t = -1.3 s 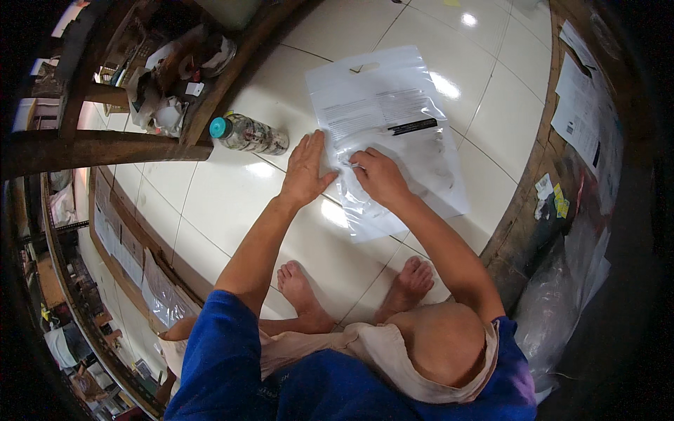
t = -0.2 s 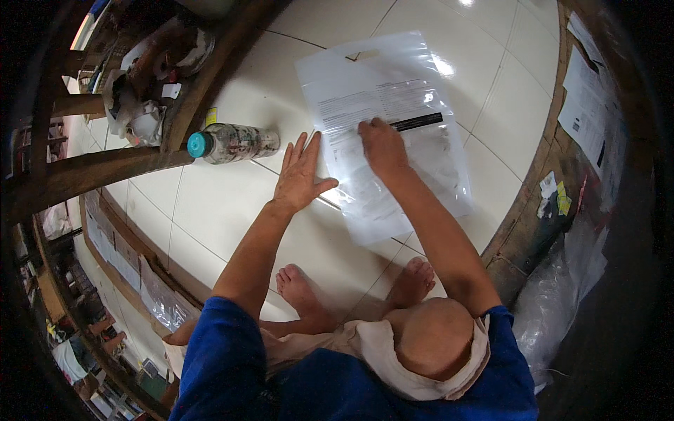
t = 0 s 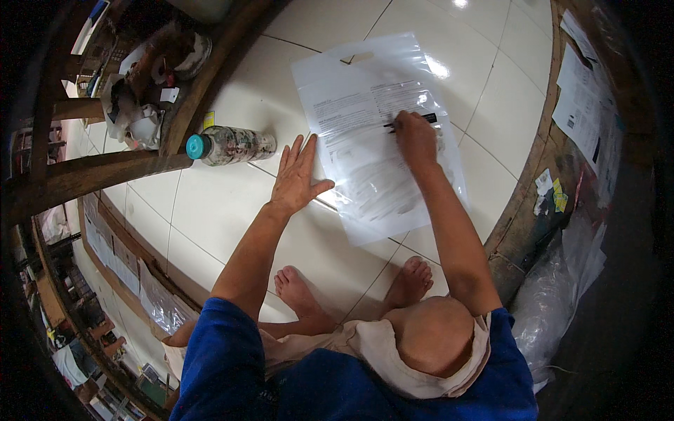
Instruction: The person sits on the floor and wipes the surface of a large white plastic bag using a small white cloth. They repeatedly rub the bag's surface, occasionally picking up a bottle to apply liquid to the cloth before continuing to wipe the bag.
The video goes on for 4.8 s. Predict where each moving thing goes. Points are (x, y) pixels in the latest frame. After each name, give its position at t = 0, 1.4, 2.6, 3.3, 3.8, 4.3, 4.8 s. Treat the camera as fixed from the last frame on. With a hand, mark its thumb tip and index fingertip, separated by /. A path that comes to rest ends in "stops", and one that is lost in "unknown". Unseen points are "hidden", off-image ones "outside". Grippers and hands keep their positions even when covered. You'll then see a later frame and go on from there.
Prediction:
right hand: (401, 123)/(400, 122) (383, 138)/(379, 133) (421, 114)/(416, 109) (409, 121)/(407, 118) (430, 111)/(430, 111) (435, 114)/(431, 107) (427, 122)/(425, 116)

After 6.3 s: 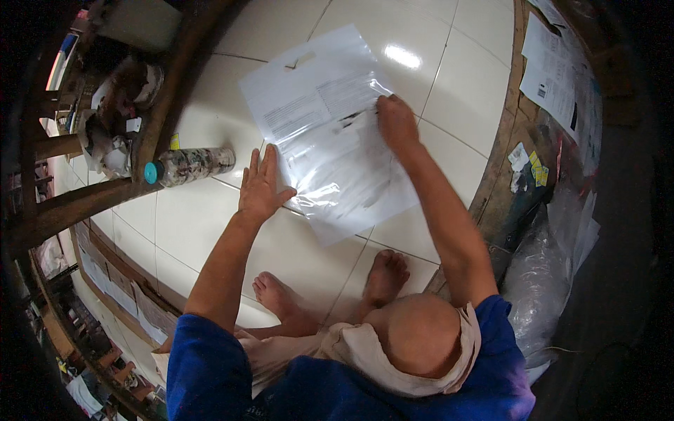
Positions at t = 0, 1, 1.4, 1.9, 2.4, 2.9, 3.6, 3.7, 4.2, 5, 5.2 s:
large white plastic bag: (332, 137) (332, 137) (332, 137) (332, 137) (332, 137) (332, 137) (332, 137) (332, 137) (338, 143) (340, 151) (340, 151)
right hand: (382, 109)/(381, 107) (378, 107)/(378, 105) (340, 134)/(338, 132) (355, 112)/(355, 109) (358, 114)/(358, 112) (352, 114)/(352, 113) (308, 140)/(307, 137) (333, 121)/(334, 115) (348, 119)/(346, 115) (373, 150)/(367, 142) (366, 163)/(360, 156)

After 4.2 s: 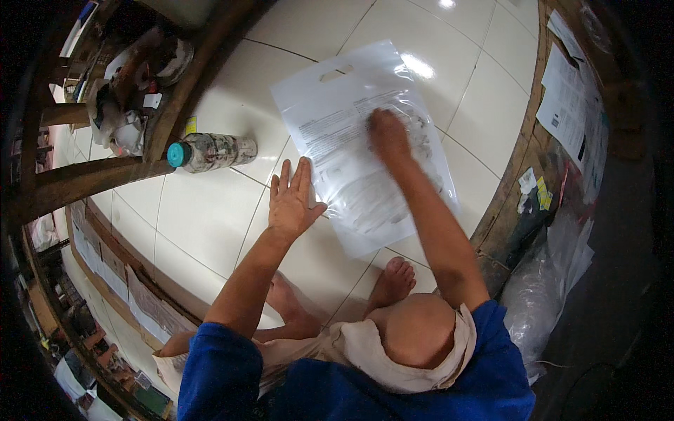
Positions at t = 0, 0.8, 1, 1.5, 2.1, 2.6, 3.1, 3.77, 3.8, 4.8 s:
small ink-stained white cloth: hidden (385, 160) (382, 171) (375, 182) (373, 184) (366, 202) (355, 173) (389, 121) (389, 121) hidden
left hand: (321, 208)/(304, 160) (363, 187)/(360, 172) (375, 182)/(371, 179) (376, 192)/(363, 188) (361, 189)/(365, 189) (357, 197)/(360, 200) (301, 181)/(284, 152) (314, 192)/(288, 151) stops
right hand: (375, 125)/(373, 121) (404, 159)/(398, 150) (396, 171)/(391, 163) (400, 175)/(398, 170) (385, 191)/(385, 178) (372, 208)/(368, 194) (354, 179)/(350, 161) (385, 122)/(385, 122) (387, 120)/(387, 121) (401, 123)/(399, 121)

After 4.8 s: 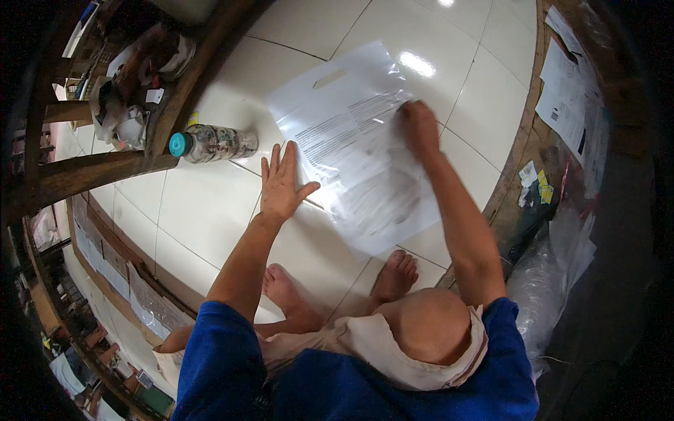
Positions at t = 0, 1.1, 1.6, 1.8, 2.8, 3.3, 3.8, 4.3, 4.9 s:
small ink-stained white cloth: hidden hidden hidden hidden hidden hidden (369, 99) (405, 90) (508, 220)
left hand: (317, 186)/(290, 145) (317, 187)/(288, 146) (321, 187)/(291, 144) (320, 189)/(290, 146) (327, 190)/(292, 149) (326, 189)/(290, 150) (326, 190)/(290, 152) (320, 190)/(290, 149) (297, 181)/(281, 147)
right hand: (400, 117)/(399, 115) (312, 176)/(310, 170) (324, 150)/(321, 144) (327, 160)/(324, 154) (339, 148)/(338, 142) (346, 124)/(345, 120) (371, 98)/(372, 96) (402, 95)/(402, 91) (510, 214)/(510, 209)

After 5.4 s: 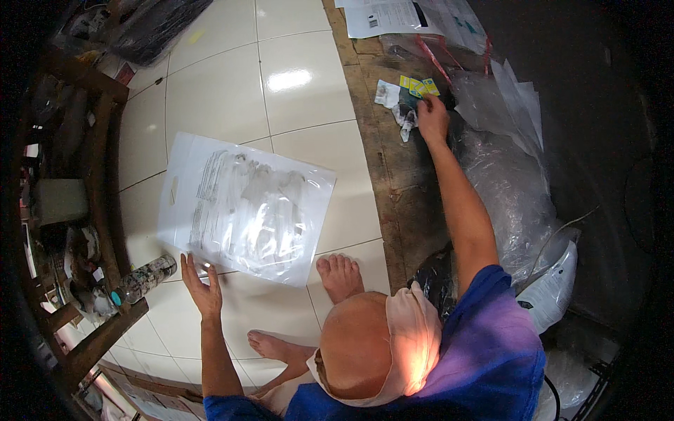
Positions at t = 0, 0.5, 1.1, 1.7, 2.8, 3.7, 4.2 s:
small white cloth: (386, 94) (363, 74) (242, 217) (236, 254) (228, 238) (234, 226) (193, 198)
plastic bottle with teal cap: (145, 279) (145, 279) (145, 279) (145, 279) (145, 279) (145, 271) (181, 250)
left hand: (210, 268)/(189, 255) (219, 262)/(204, 248) (245, 224)/(247, 214) (206, 234)/(231, 226) (222, 244)/(226, 233) (151, 261)/(131, 264) (204, 249)/(166, 225)
right hand: (419, 102)/(423, 95) (371, 79)/(374, 78) (250, 208)/(232, 191) (234, 230)/(229, 220) (247, 230)/(236, 204) (233, 223)/(228, 218) (207, 200)/(196, 188)

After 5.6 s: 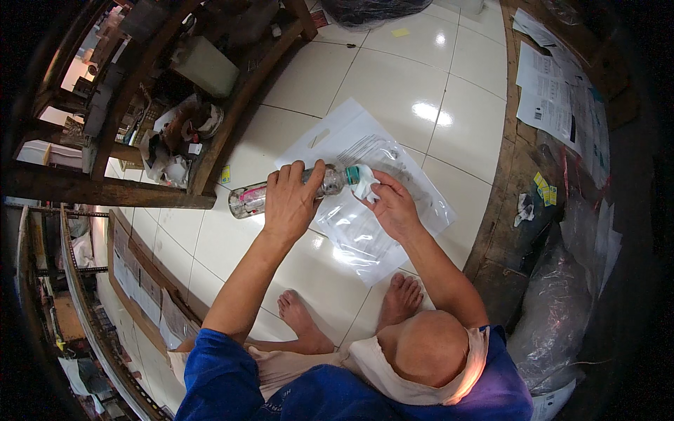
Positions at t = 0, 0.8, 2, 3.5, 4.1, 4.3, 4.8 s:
small white cloth: (364, 183) (372, 184) (322, 214) (419, 217) (391, 247) (437, 202) (427, 216)
plastic bottle with teal cap: (293, 189) (248, 194) (236, 204) stops
left hand: (317, 198)/(322, 162) (259, 193)/(237, 181) (316, 230)/(312, 211) (333, 237)/(310, 207) (364, 276)/(335, 240) stops
right hand: (373, 187)/(367, 171) (378, 186)/(368, 176) (331, 223)/(330, 221) (420, 229)/(415, 220) (396, 255)/(393, 249) (440, 207)/(437, 203) (429, 222)/(427, 219)

